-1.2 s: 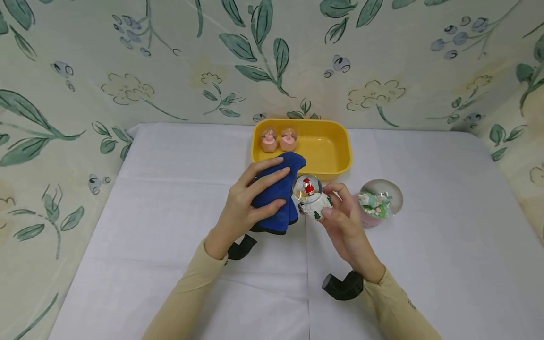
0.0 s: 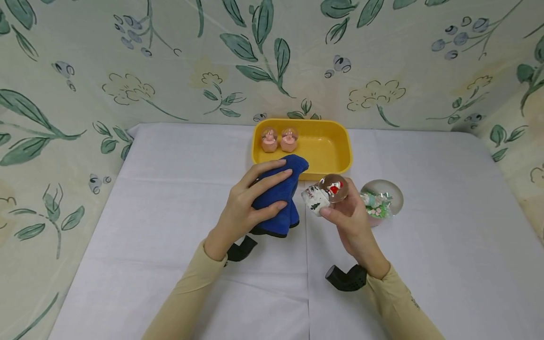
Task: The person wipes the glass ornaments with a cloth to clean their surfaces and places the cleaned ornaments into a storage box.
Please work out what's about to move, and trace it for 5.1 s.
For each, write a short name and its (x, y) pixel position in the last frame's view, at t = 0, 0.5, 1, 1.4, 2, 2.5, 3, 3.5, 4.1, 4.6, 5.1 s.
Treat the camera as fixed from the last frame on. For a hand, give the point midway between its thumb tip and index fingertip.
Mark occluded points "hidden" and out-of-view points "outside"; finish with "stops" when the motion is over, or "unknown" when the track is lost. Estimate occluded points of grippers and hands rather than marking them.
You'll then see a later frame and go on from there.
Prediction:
blue cleaning cloth: (277, 195) (280, 198) (280, 198) (284, 200) (292, 201) (291, 201) (293, 197) (294, 194) (291, 196) (294, 195) (289, 193)
small Santa snow globe with white base: (326, 193) (322, 196) (316, 197) (312, 204) (314, 202) (314, 200) (313, 199) (316, 198) (312, 200) (313, 200) (310, 196)
left hand: (292, 189) (296, 192) (298, 191) (303, 195) (310, 198) (312, 200) (311, 199) (314, 199) (310, 204) (314, 203) (308, 199)
right hand: (328, 193) (328, 193) (324, 199) (315, 208) (319, 206) (319, 200) (319, 198) (323, 196) (319, 201) (321, 196) (319, 196)

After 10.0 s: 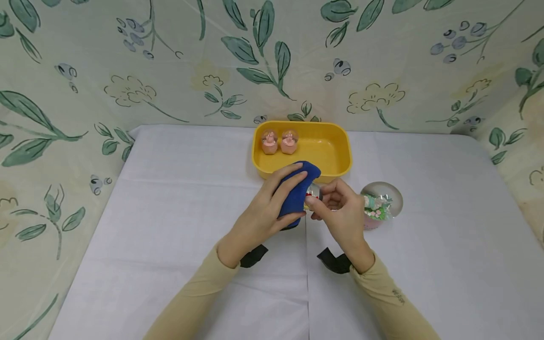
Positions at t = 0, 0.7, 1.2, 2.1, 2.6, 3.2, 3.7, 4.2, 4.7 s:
blue cleaning cloth: (293, 194) (287, 190) (280, 191) (269, 190) (266, 192) (266, 194) stops
small Santa snow globe with white base: (310, 196) (312, 188) (319, 186) (326, 166) (321, 144) (315, 136) (313, 139) (310, 142) (308, 143)
left hand: (309, 198) (301, 194) (293, 191) (281, 188) (277, 187) unknown
right hand: (317, 195) (317, 184) (332, 181) (333, 155) (327, 134) (322, 125) (319, 128) (316, 132) (314, 135)

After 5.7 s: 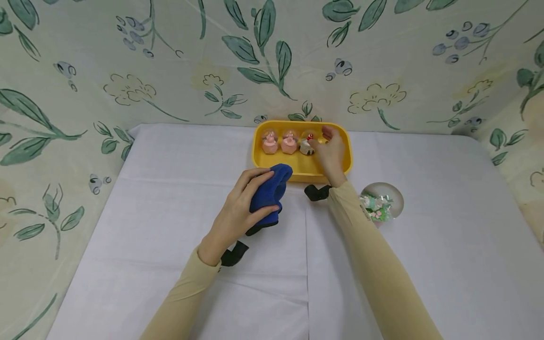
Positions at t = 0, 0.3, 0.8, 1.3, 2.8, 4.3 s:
right hand: (322, 133) (328, 127) (353, 125) (390, 145) (384, 212) (379, 207)

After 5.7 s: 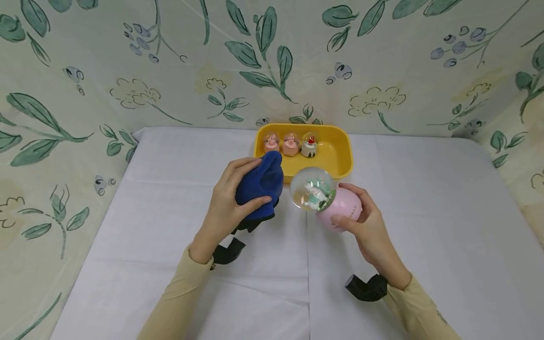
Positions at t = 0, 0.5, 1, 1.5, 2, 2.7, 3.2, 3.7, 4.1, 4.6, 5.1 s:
blue cleaning cloth: (259, 189) (276, 187) (288, 190) (292, 187) (302, 188) (296, 189) (300, 189) (297, 191) (298, 188) (290, 189) (293, 190)
large snow globe with pink base: (326, 198) (314, 201) (318, 198) (321, 196) (323, 195) (317, 197) (320, 193) (316, 197) (318, 191) (310, 194) (313, 195)
left hand: (269, 181) (292, 180) (319, 193) (316, 191) (316, 194) (306, 189) (311, 198) (305, 196) (307, 198) (299, 196) (302, 200)
right hand: (340, 200) (329, 202) (326, 199) (329, 197) (331, 194) (329, 200) (335, 193) (331, 201) (330, 192) (324, 200) (326, 199)

